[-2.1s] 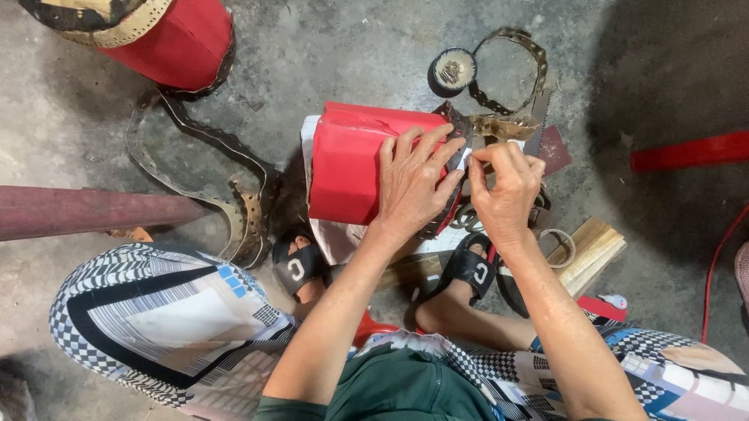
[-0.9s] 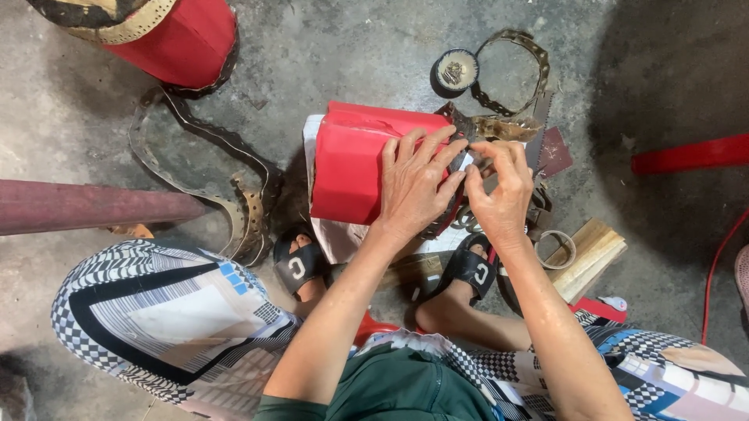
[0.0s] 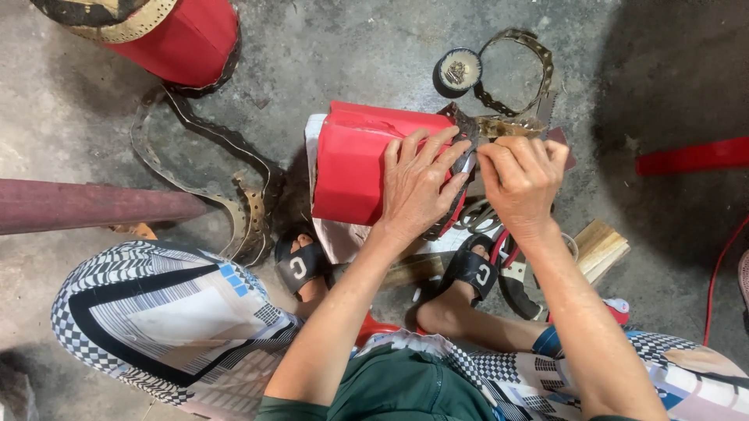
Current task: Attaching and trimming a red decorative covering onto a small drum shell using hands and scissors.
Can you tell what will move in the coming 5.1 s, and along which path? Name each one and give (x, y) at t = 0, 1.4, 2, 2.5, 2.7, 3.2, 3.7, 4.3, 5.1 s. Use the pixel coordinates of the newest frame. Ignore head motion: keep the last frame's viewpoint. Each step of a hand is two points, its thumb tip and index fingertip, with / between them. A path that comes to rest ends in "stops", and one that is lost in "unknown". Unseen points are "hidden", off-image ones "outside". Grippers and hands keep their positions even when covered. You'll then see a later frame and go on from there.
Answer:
left hand: (462, 178)/(466, 146) (462, 176)/(467, 145) (461, 175)/(475, 154) (443, 153)/(460, 112) (440, 163)/(443, 129) (451, 187)/(454, 140) (455, 177)/(457, 134) (481, 127)/(472, 130) (479, 133)/(473, 131)
right hand: (481, 148)/(483, 152) (478, 143)/(484, 149) (536, 155)/(533, 150) (485, 184)/(477, 176) (486, 178)/(480, 165) (478, 171)/(471, 160) (473, 169)/(473, 155) stops

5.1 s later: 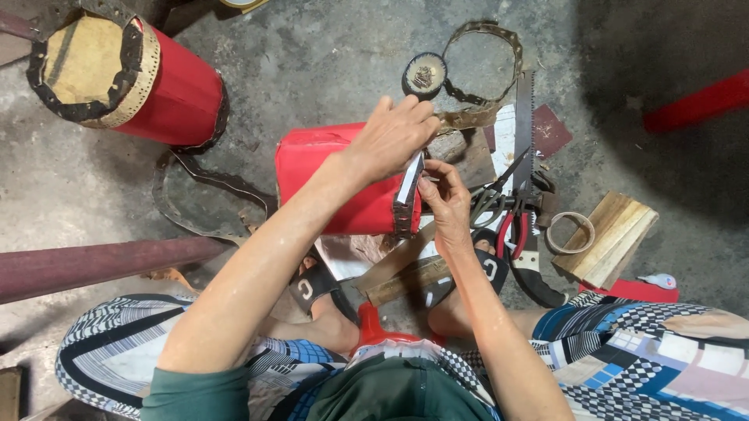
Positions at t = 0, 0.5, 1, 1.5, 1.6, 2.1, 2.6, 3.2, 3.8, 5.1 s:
red-covered drum shell with hide rim: (351, 178) (349, 179) (349, 180) (347, 181) (349, 183) (349, 188) (349, 190) (349, 190) (353, 188) (369, 156)
left hand: (427, 138)/(423, 137) (420, 141)/(422, 144) (415, 139)/(419, 149) (413, 156)/(411, 124) (415, 165)/(413, 126) (415, 182)/(412, 139) (416, 186)/(413, 144) (417, 190)/(413, 147) (364, 153)/(344, 123) (332, 195)/(323, 180)
right hand: (418, 177)/(425, 161) (417, 177)/(424, 160) (418, 178)/(427, 161) (432, 159)/(434, 148) (423, 162)/(429, 150) (421, 178)/(425, 169) (420, 183)/(427, 169) (419, 185)/(426, 177) (389, 228)/(430, 195) (371, 235)/(330, 205)

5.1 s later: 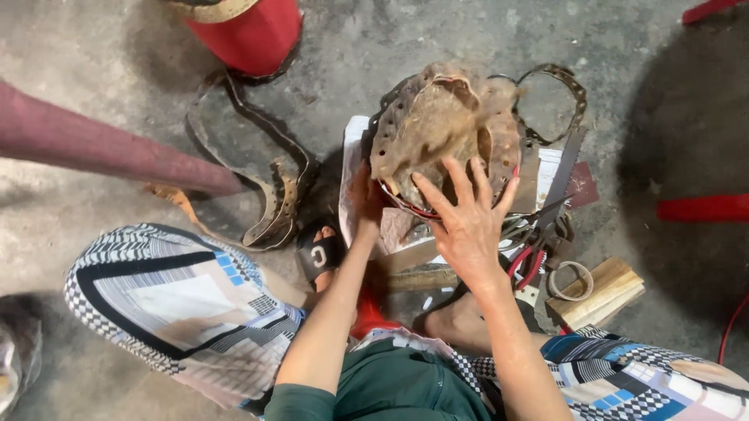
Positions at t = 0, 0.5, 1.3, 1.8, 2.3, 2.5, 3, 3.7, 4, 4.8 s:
red-covered drum shell with hide rim: (445, 146) (446, 141) (448, 142) (441, 146) (461, 187) (449, 205) (443, 205) (449, 203) (448, 201) (448, 207)
left hand: (381, 171)/(374, 155) (389, 190)/(382, 182) (381, 184)/(374, 189) (355, 127)/(371, 99) (371, 119)/(379, 138) (366, 164)/(385, 176) (370, 160)/(315, 150) (444, 146)/(431, 141) (442, 142)/(434, 139) (436, 167)/(433, 161)
right hand: (430, 221)/(415, 178) (427, 184)/(434, 184) (520, 186)/(535, 169) (512, 202)/(486, 194) (572, 131)/(519, 132) (524, 123)/(496, 155) (503, 125)/(487, 151) (456, 156)/(485, 135) (463, 146)/(479, 135) (452, 153)/(468, 140)

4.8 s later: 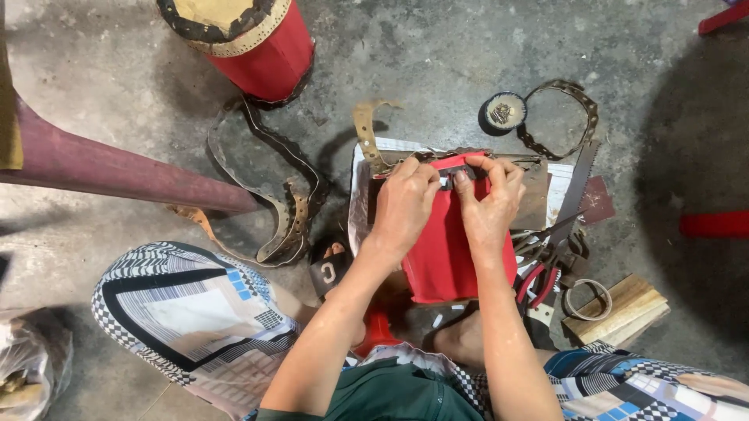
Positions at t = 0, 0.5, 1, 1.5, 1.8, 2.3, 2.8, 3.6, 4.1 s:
left hand: (439, 188)/(436, 182) (431, 191)/(428, 187) (428, 191)/(425, 190) (421, 187)/(422, 188) (419, 189)/(425, 188) (423, 191)/(427, 187) (423, 188)/(422, 189) (414, 194)/(414, 195) (430, 195)/(412, 194)
right hand: (454, 175)/(469, 162) (450, 181)/(461, 165) (447, 184)/(458, 165) (446, 185)/(456, 164) (446, 186)/(456, 166) (448, 185)/(458, 165) (444, 187)/(455, 167) stops

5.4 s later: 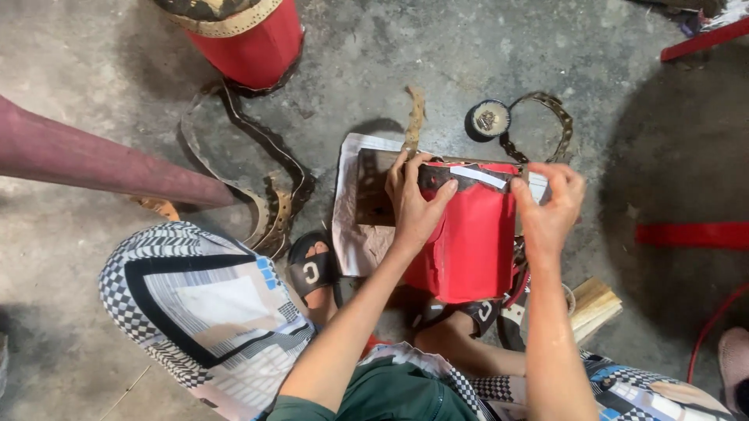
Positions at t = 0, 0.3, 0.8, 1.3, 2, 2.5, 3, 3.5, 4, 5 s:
left hand: (457, 185)/(429, 160) (463, 188)/(435, 160) (473, 185)/(442, 156) (472, 184)/(442, 155) (471, 182)/(441, 153) (469, 181)/(440, 153) (475, 182)/(442, 154) stops
right hand: (512, 183)/(530, 166) (475, 170)/(471, 158) (476, 172)/(476, 165) (479, 170)/(475, 164) (479, 167)/(474, 161) (482, 167)/(475, 162) (482, 168)/(475, 164) (488, 170)/(486, 170) (483, 166)/(481, 167) (471, 165)/(476, 162)

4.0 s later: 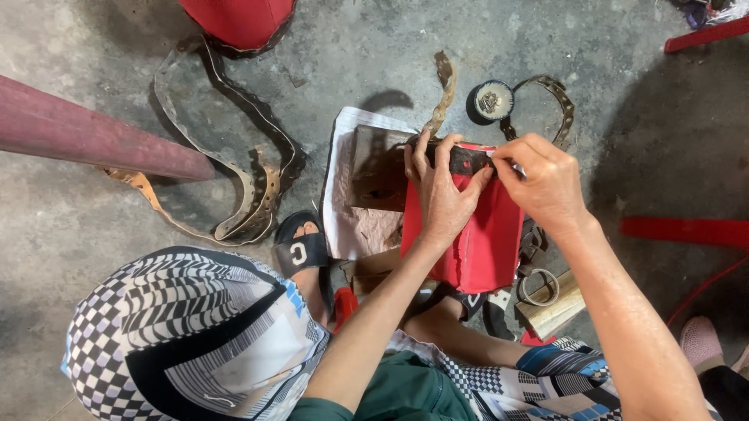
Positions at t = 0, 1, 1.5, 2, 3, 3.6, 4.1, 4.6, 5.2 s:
red-covered drum shell with hide rim: (463, 216) (462, 216) (459, 217) (467, 215) (476, 228) (463, 221) (474, 216) (479, 216) (479, 223)
large metal scissors: hidden hidden hidden (519, 249) (529, 253) (510, 234) (529, 217) (528, 212) (573, 211)
left hand: (491, 174)/(459, 139) (490, 174)/(459, 139) (490, 172)/(458, 139) (462, 169)/(432, 134) (473, 150)/(462, 162) (456, 157)/(460, 143) (486, 154)/(485, 146) (490, 157)/(490, 148) (476, 153)/(479, 150)
right hand: (501, 154)/(498, 156) (487, 153)/(494, 150) (512, 147)/(509, 155) (532, 261)/(542, 260) (545, 234)/(552, 240) (483, 254)/(523, 245) (491, 238)/(537, 240) (508, 229)/(533, 238) (547, 244)/(585, 220)

